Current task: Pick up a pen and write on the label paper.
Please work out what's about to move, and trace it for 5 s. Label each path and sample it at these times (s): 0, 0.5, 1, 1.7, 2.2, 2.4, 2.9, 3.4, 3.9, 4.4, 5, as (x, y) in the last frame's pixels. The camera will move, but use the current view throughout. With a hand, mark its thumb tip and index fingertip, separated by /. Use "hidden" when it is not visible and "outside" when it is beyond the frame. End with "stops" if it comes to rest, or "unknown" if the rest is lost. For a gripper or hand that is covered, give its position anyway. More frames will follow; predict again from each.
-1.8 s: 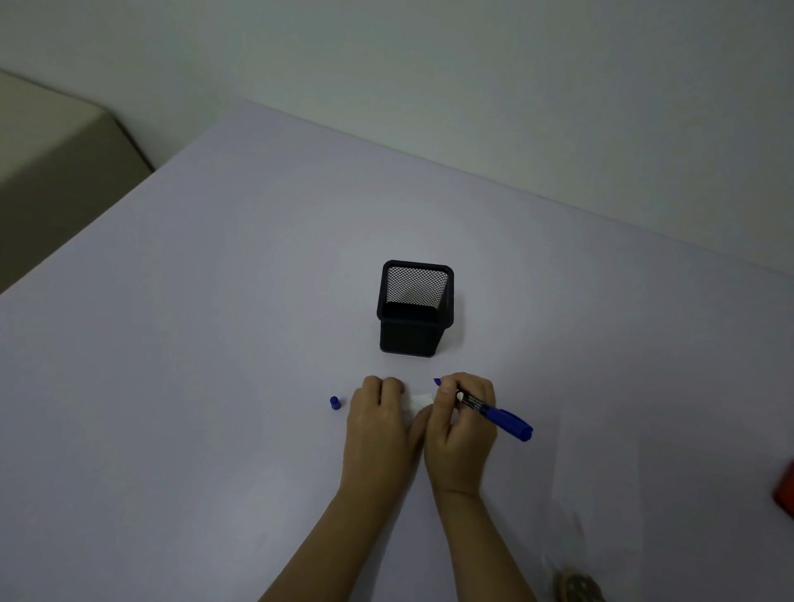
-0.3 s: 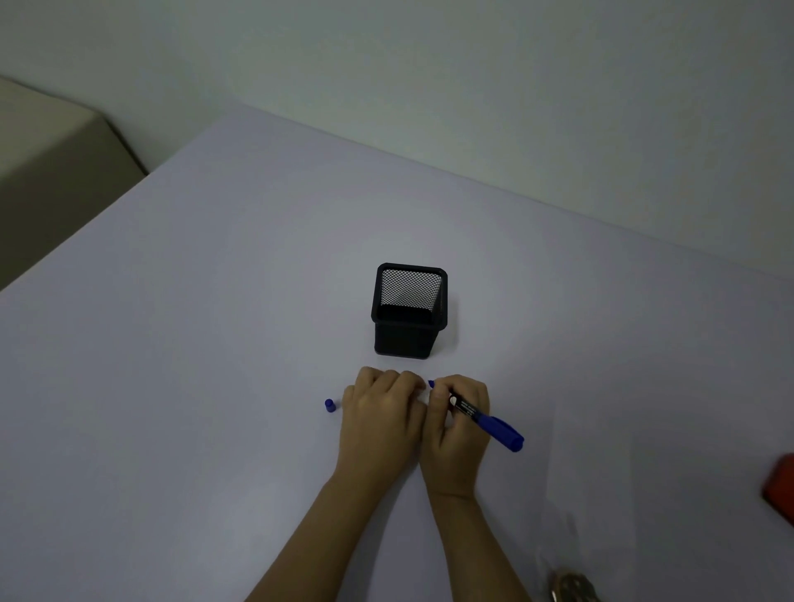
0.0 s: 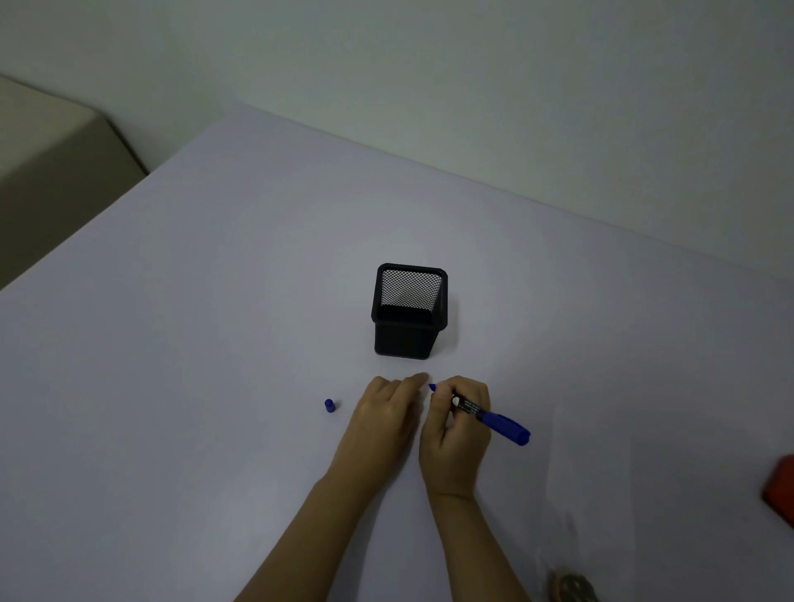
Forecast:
blue marker pen: (479, 413) (471, 408) (450, 397) (446, 399) (443, 398) (440, 403) (438, 402) (436, 402) (441, 403) stops
left hand: (418, 413)/(422, 382) (417, 405)/(413, 384) (397, 411)/(394, 398) (396, 410)/(393, 399) (395, 407)/(395, 399) stops
right hand: (454, 386)/(441, 387) (439, 389)/(427, 394) (415, 389)/(411, 391) (416, 389)/(410, 393) (413, 386)/(410, 390) (414, 385)/(407, 391) (411, 386)/(404, 389) (406, 390)/(407, 394) (416, 385)/(411, 393) stops

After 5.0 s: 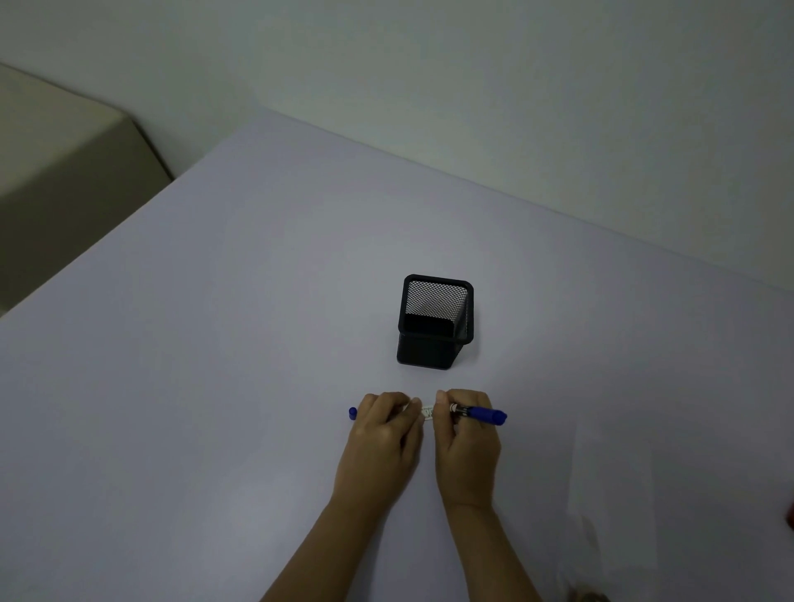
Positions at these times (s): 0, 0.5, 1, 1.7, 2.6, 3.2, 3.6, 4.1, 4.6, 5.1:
blue marker pen: (469, 412) (455, 416) (466, 411) (466, 411) (470, 410) (476, 410) (480, 411) (541, 408) (538, 432) (521, 425)
small blue pen cap: (352, 413) (352, 413) (352, 413) (352, 413) (352, 413) (352, 413) (352, 413) (352, 413) (384, 412) (421, 410)
left hand: (417, 415)/(414, 407) (419, 416)/(416, 409) (420, 416)/(415, 408) (419, 417)/(417, 408) (419, 415)/(414, 407) (417, 414)/(413, 406) (418, 415)/(415, 408) (414, 411)/(413, 400) (368, 426)/(365, 395) (406, 407)/(416, 397)
right hand: (444, 395)/(438, 404) (429, 401)/(428, 407) (435, 398)/(435, 409) (437, 401)/(433, 410) (443, 399)/(439, 401) (444, 395)/(442, 401) (449, 397)/(442, 404) (512, 393)/(512, 387) (529, 418)/(523, 418) (524, 424)/(499, 411)

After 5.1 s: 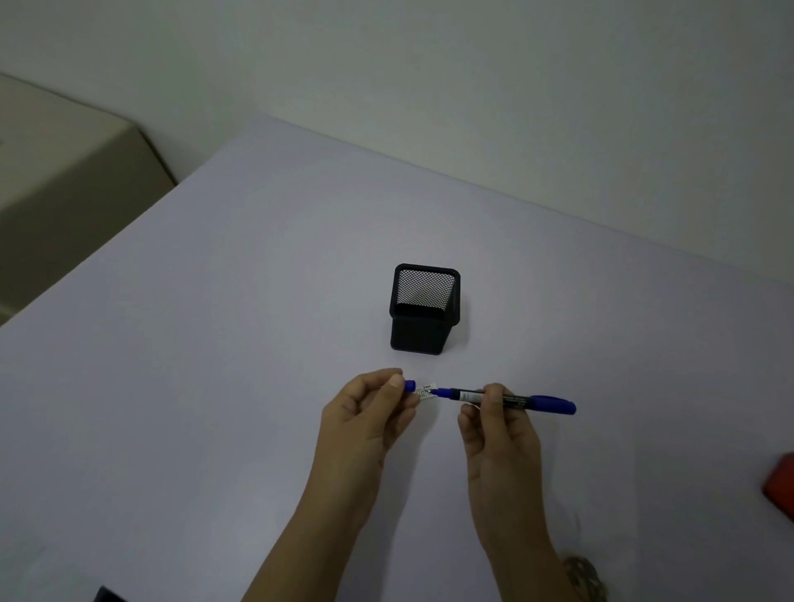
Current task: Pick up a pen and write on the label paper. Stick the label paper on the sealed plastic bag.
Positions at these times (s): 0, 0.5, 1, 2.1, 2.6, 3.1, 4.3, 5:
blue marker pen: (502, 400) (496, 405) (492, 404) (441, 296) (434, 297) stops
small blue pen cap: (408, 386) (429, 396) (427, 408) hidden hidden hidden hidden hidden
left hand: (394, 383)/(404, 373) (420, 393)/(428, 386) (417, 401)/(425, 398) (394, 298)/(388, 277) (372, 324)/(367, 300) (401, 409)/(398, 394) unknown
right hand: (499, 392)/(480, 385) (471, 396)/(464, 389) (461, 400)/(455, 395) (449, 276)/(448, 267) (484, 304)/(497, 287) (429, 404)/(439, 383) unknown

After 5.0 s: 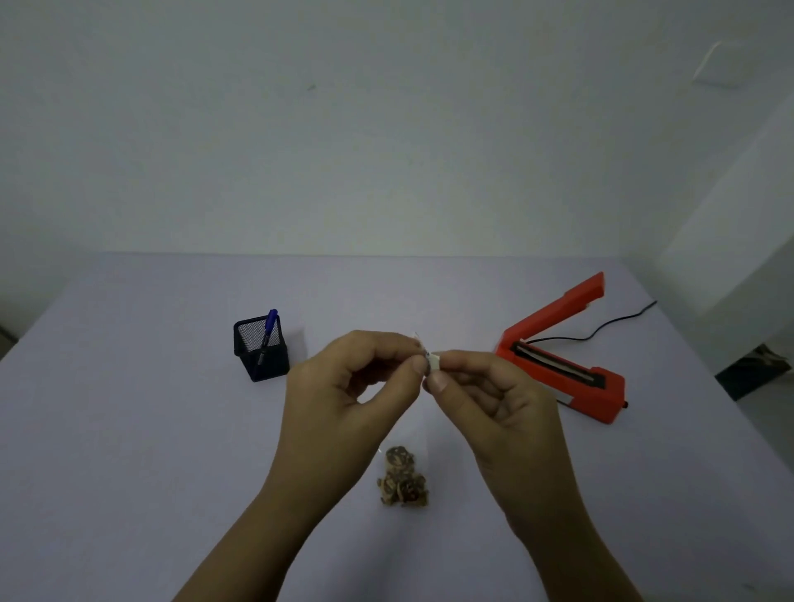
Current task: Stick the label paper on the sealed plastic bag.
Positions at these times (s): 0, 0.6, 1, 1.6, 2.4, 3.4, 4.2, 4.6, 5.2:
small white label: (429, 360) (443, 376) (432, 380) (418, 387) (389, 381) (213, 412) (318, 396) (374, 419) (401, 396)
white label backing strip: hidden hidden hidden hidden (388, 397) (279, 411) stops
left hand: (420, 362)/(431, 351) (431, 380)/(439, 363) (426, 386)/(429, 369) (418, 389)/(418, 376) (365, 383)/(381, 382) (194, 420)/(209, 421) (312, 408)/(316, 402) (365, 411)/(384, 415) (386, 396)/(389, 394)
right hand: (433, 379)/(427, 360) (463, 388)/(434, 377) (449, 381)/(420, 385) (427, 385)/(411, 392) (397, 392)/(382, 406) (295, 399)/(297, 406) (327, 411)/(320, 404) (383, 431)/(381, 429) (411, 396)/(410, 395)

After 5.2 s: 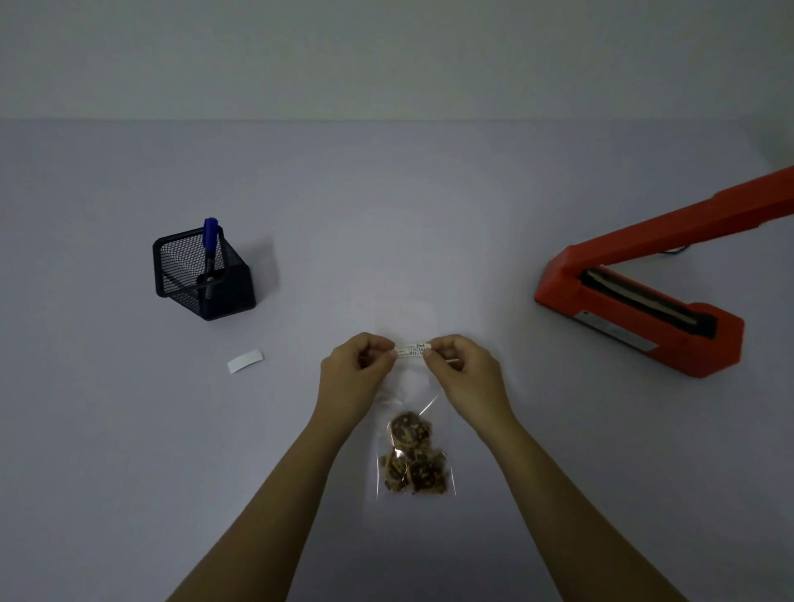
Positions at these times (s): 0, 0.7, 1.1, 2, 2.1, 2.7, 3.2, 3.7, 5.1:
small white label: (412, 350) (410, 341) (414, 346) (412, 347) (412, 347) (413, 348) (412, 348) (412, 350) (408, 159)
clear plastic bag of dried herbs: (413, 400) (413, 400) (413, 400) (413, 400) (413, 400) (413, 400) (413, 400) (413, 400) (410, 201)
left hand: (390, 348)/(395, 346) (395, 334)/(395, 334) (398, 339)/(398, 340) (384, 360)/(386, 341) (382, 366)/(391, 344) (386, 364)/(396, 340) (384, 366)/(400, 341) (386, 360)/(389, 332) (384, 175)/(380, 170)
right hand: (427, 347)/(426, 346) (421, 342)/(422, 339) (426, 346)/(426, 344) (430, 366)/(432, 347) (436, 366)/(429, 346) (438, 368)/(427, 341) (437, 368)/(424, 341) (435, 365)/(428, 334) (401, 217)/(440, 190)

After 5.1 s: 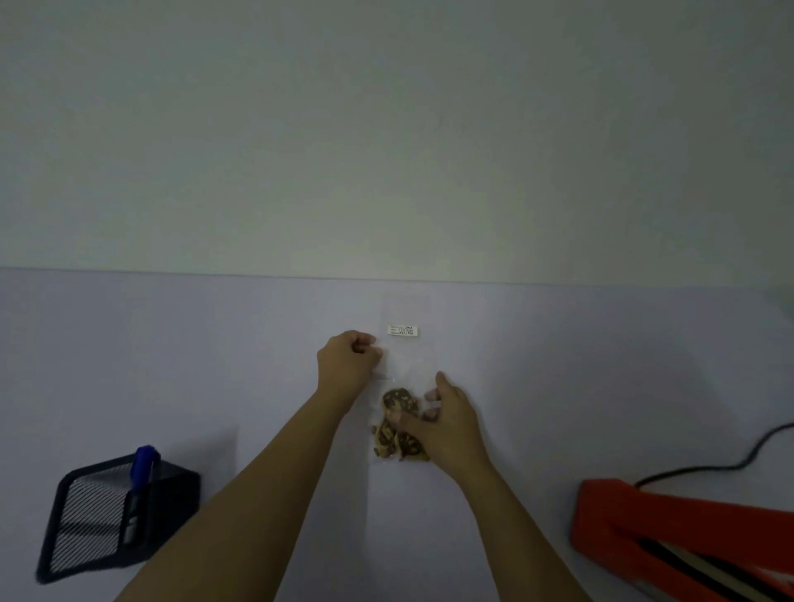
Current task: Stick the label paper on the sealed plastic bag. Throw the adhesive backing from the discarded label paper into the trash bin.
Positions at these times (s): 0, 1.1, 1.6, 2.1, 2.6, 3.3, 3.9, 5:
blue marker pen: (138, 494) (138, 494) (237, 410) (324, 285) (331, 263) (325, 266) (325, 266) hidden
clear plastic bag of dried herbs: (404, 377) (395, 359) (395, 359) (395, 359) (395, 359) (395, 359) (395, 359) hidden
black mesh pen holder: (118, 515) (118, 515) (237, 423) (321, 297) (329, 275) (336, 269) stops
left hand: (375, 348)/(372, 339) (169, 502)/(92, 448) (257, 446)/(192, 390) (346, 309)/(299, 274) (356, 282)/(293, 245) (294, 381)/(244, 336) outside unknown
right hand: (393, 409)/(439, 368) (249, 512)/(277, 451) (307, 516)/(336, 452) (343, 517)/(365, 464) (345, 517)/(366, 464) (343, 517)/(366, 461) outside outside

